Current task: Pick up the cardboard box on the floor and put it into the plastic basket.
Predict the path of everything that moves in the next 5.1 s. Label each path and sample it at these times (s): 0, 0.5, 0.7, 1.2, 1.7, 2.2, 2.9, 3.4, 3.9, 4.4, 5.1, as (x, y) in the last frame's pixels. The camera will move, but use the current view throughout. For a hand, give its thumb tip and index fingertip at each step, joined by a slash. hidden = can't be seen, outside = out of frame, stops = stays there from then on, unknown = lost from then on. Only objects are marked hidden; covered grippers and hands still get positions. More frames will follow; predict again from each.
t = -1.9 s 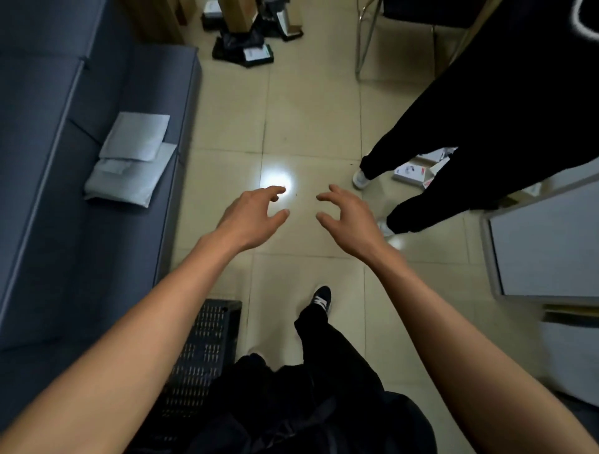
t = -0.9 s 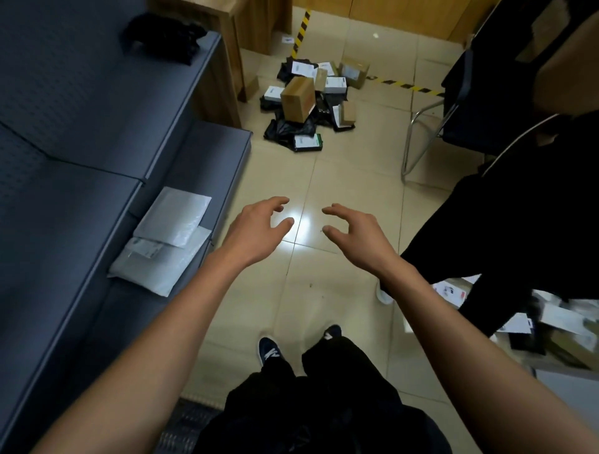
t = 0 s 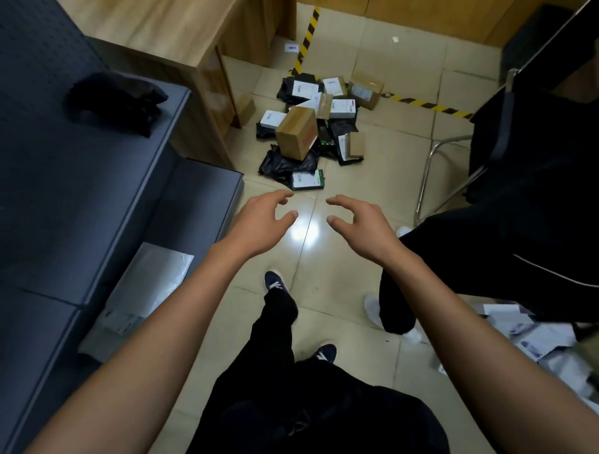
flat cardboard box with handwritten mark on label: (365, 90) (365, 90) (365, 90) (365, 90) (365, 90) (365, 90) (365, 90) (365, 90) (364, 87) (366, 72) (343, 56)
left hand: (295, 210)/(291, 190) (298, 111)/(297, 99) (313, 85)/(311, 75) (356, 33)/(352, 29) outside outside (374, 61)/(369, 67) (367, 83)/(361, 86) (366, 80)/(361, 84) (365, 72)/(360, 73) (348, 58)/(335, 53)
right hand: (329, 218)/(327, 200) (329, 119)/(329, 110) (342, 92)/(341, 84) (383, 45)/(382, 42) (406, 2)/(404, 2) outside/(405, 0) (392, 78)/(388, 80) (375, 93)/(375, 77) (374, 93)/(374, 79) (379, 71)/(381, 67) (362, 51)/(362, 45)

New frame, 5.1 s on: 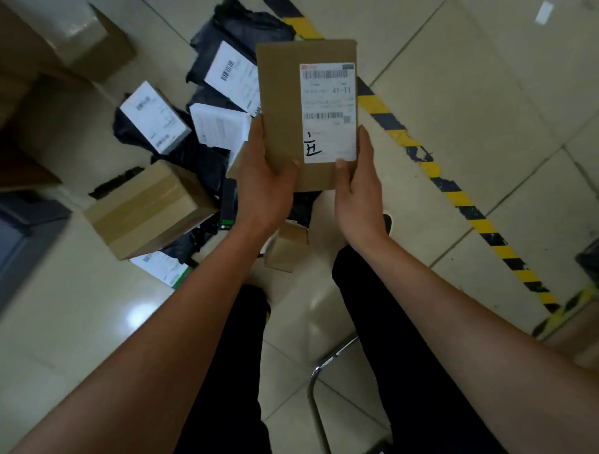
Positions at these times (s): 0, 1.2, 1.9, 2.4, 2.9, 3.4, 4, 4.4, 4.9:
flat cardboard box with handwritten mark on label: (307, 112) hidden outside outside outside outside outside outside outside

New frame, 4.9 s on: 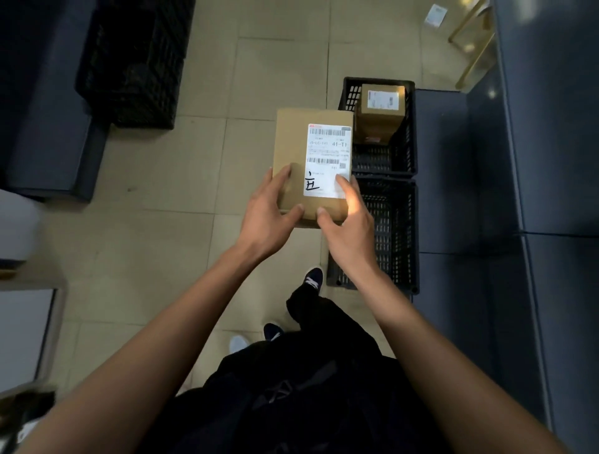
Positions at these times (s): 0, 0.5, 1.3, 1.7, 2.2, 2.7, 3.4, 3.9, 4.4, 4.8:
flat cardboard box with handwritten mark on label: (314, 166) (321, 62) (372, 3) (420, 3) (425, 45) (403, 95) (384, 142) (383, 146) (381, 145) (383, 138)
left hand: (300, 207)/(286, 168) (309, 98)/(298, 67) (347, 17)/outside (391, 9)/outside (401, 41)/(421, 39) (385, 87)/(396, 90) (372, 138)/(380, 138) (367, 143)/(378, 143) (360, 143)/(367, 147) (370, 137)/(374, 139)
right hand: (320, 210)/(338, 177) (327, 102)/(344, 75) (359, 26)/(380, 20) (398, 22)/(422, 24) (395, 54)/(421, 65) (378, 96)/(394, 109) (364, 145)/(378, 152) (359, 156)/(375, 155) (358, 158)/(375, 155) (367, 149)/(376, 150)

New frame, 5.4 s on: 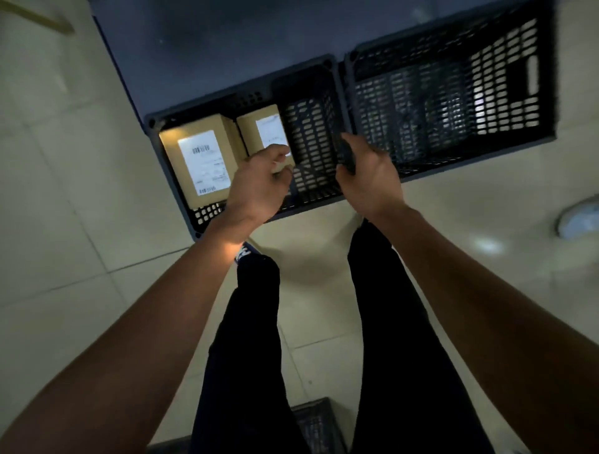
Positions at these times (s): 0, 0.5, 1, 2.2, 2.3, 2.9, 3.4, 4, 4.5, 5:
left hand: (287, 168)/(289, 151) (580, 156)/(566, 118) outside unknown
right hand: (342, 166)/(346, 133) outside outside unknown

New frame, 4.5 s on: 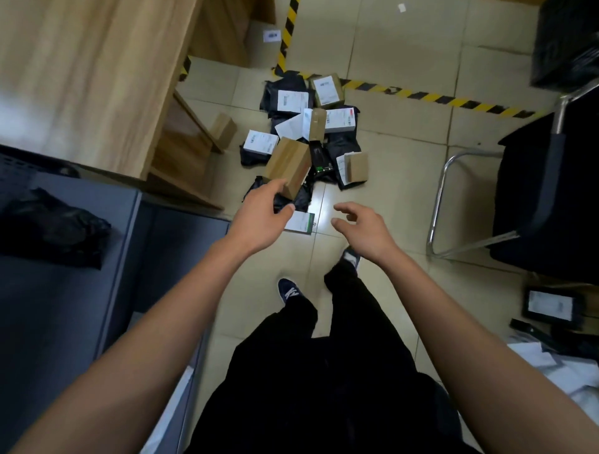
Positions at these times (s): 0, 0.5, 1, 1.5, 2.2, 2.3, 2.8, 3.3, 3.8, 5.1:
taped cardboard box with red MAKEUP print: (287, 167) (287, 167) (287, 167) (287, 167) (300, 168) (302, 169) (307, 170) (294, 172) (294, 169) (287, 177)
left hand: (290, 204)/(286, 179) (303, 159)/(298, 146) (286, 167)/(287, 160) (274, 171)/(275, 163) (286, 167)/(287, 161) (284, 168)/(287, 163) (292, 170)/(293, 166) (276, 169)/(271, 169) (278, 168)/(275, 167) (276, 174)/(261, 173)
right hand: (334, 220)/(334, 208) (339, 165)/(336, 165) (313, 179)/(311, 179) (299, 183)/(299, 179) (297, 168)/(309, 164) (293, 169)/(307, 166) (295, 175)/(317, 166) (304, 169)/(313, 170) (310, 171)/(312, 168) (301, 172)/(302, 169)

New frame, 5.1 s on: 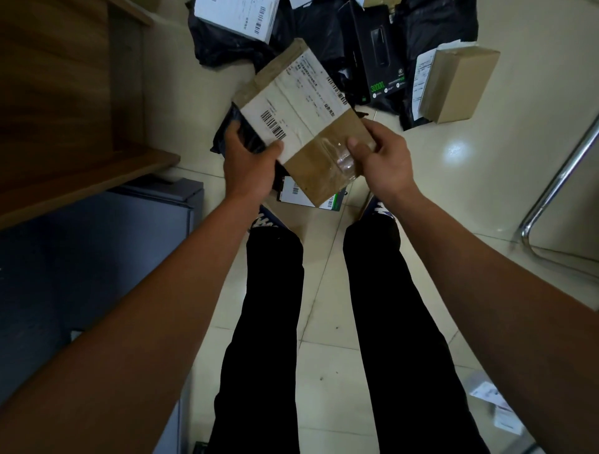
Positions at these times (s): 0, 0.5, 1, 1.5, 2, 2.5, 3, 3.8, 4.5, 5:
taped cardboard box with red MAKEUP print: (304, 123) (312, 155) (289, 118) hidden hidden hidden outside outside outside outside
left hand: (284, 144)/(242, 124) (262, 151)/(253, 134) (210, 135)/(192, 111) unknown
right hand: (350, 140)/(351, 123) (349, 138)/(375, 122) (356, 125)/(400, 71) unknown

